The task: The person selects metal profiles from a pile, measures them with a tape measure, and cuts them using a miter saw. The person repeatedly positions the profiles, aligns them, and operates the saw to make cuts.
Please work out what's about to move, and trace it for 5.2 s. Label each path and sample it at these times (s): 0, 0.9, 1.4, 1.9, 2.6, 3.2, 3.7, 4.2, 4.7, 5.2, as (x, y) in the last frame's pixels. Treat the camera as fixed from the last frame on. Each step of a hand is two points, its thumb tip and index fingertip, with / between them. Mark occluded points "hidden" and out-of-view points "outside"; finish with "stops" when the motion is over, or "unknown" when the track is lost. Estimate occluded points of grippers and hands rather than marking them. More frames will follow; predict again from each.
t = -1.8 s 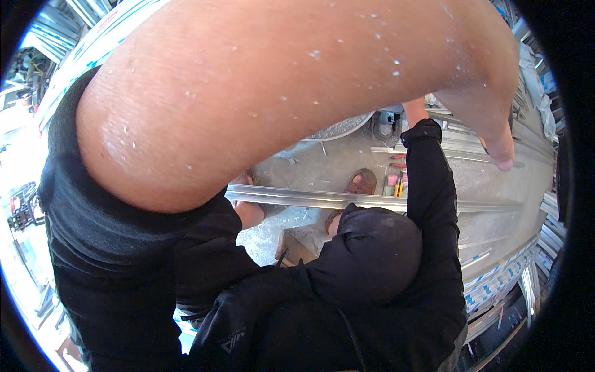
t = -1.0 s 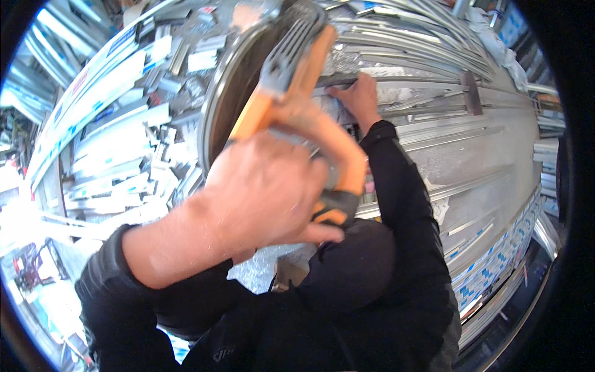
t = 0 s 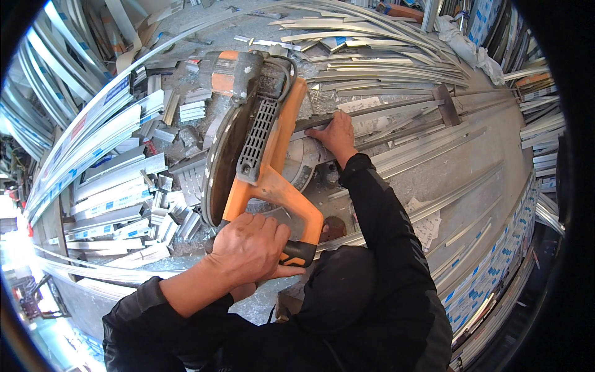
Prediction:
orange miter saw: (262, 141) (266, 186) (260, 177) (250, 205) (259, 216) (260, 214) (263, 212) (263, 213) (257, 217) (267, 170)
thin aluminum profile strip: (377, 109) (398, 107) (351, 181) (358, 191) (386, 231) (392, 242) (395, 247) (394, 247) (400, 244) (411, 280)
left hand: (300, 269)/(269, 242) (373, 179)/(306, 130) (381, 147)/(300, 103) (366, 190)/(286, 141) (345, 223)/(329, 162) (345, 225)/(327, 169) (343, 220)/(326, 160) (344, 224)/(328, 164) (333, 210)/(291, 141) (285, 148)/(256, 105)
right hand: (309, 133)/(332, 119) (313, 134)/(331, 126) (334, 182)/(342, 175) (292, 188)/(290, 173) (261, 198)/(264, 196) (258, 196)/(261, 193) (257, 195)/(261, 193) (254, 193)/(261, 191) (278, 202)/(285, 196) (361, 302)/(360, 301)

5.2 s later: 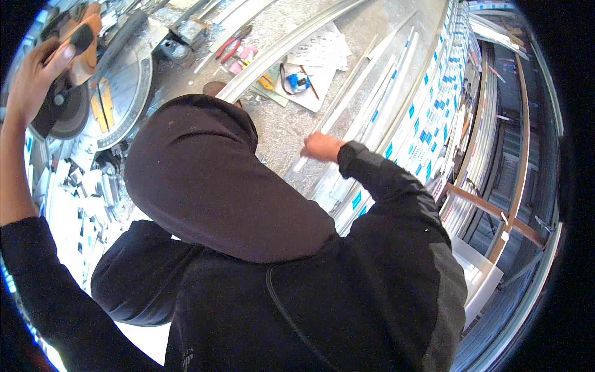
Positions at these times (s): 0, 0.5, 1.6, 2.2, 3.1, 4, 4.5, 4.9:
orange miter saw: (86, 84) (85, 77) (64, 93) (47, 99) (64, 104) (72, 73) stops
thin aluminum profile strip: (349, 79) (349, 79) (255, 8) (115, 19) (134, 11) outside stops
left hand: (72, 56)/(57, 54) (52, 66)/(45, 59) (80, 20)/(61, 41) outside/(51, 42) (86, 45)/(63, 57) (131, 131)/(102, 121) (136, 141)/(109, 124) (139, 142)/(110, 126)
right hand: (308, 152)/(307, 152) (312, 147)/(309, 145) (266, 29)/(274, 21) (145, 38)/(157, 24) (148, 28)/(152, 5) (141, 37)/(159, 11) stops

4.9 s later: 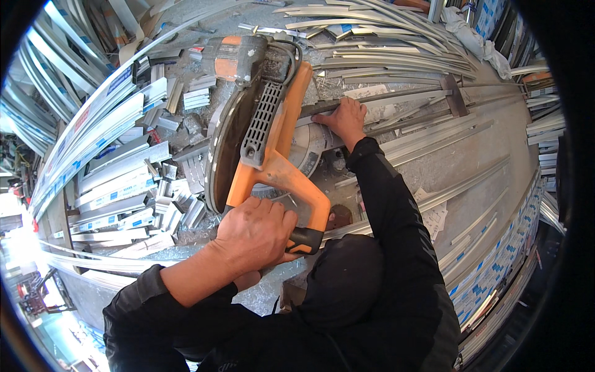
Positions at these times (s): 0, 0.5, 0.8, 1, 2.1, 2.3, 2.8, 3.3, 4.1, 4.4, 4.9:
orange miter saw: (265, 126) (264, 127) (269, 70) (259, 129) (260, 165) (263, 169) (272, 168) (274, 166) (278, 167) (269, 165) (260, 113)
thin aluminum profile strip: (383, 97) (382, 97) (366, 117) (352, 135) (368, 193) (383, 213) (393, 231) (396, 233) (397, 242) (402, 238) (427, 256)
left hand: (292, 254)/(279, 226) (292, 255)/(280, 225) (345, 187)/(306, 130) (392, 109)/(317, 68) (348, 203)/(298, 138) (342, 206)/(299, 122) (335, 206)/(328, 144) (337, 211)/(339, 146) (334, 207)/(297, 120) (339, 199)/(297, 133) (312, 42)/(289, 1)
right hand: (316, 119)/(341, 106) (316, 119)/(341, 106) (320, 117)/(336, 105) (337, 141)/(341, 133) (270, 198)/(270, 188) (267, 188)/(273, 185) (257, 185)/(258, 180) (255, 181)/(258, 176) (257, 183)/(265, 182) (270, 183)/(278, 183) (370, 252)/(368, 243)

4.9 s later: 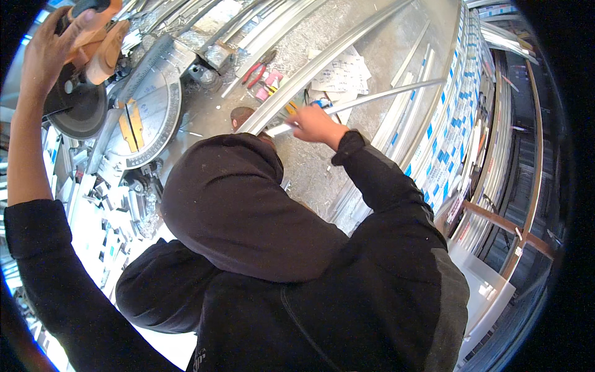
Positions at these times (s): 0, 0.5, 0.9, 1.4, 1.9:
thin aluminum profile strip: (358, 101) (367, 126) hidden hidden hidden
right hand: (295, 131)/(287, 125) (328, 187)/(327, 187) (324, 160)/(322, 155) (301, 132)/(300, 127) (283, 124)/(284, 120)

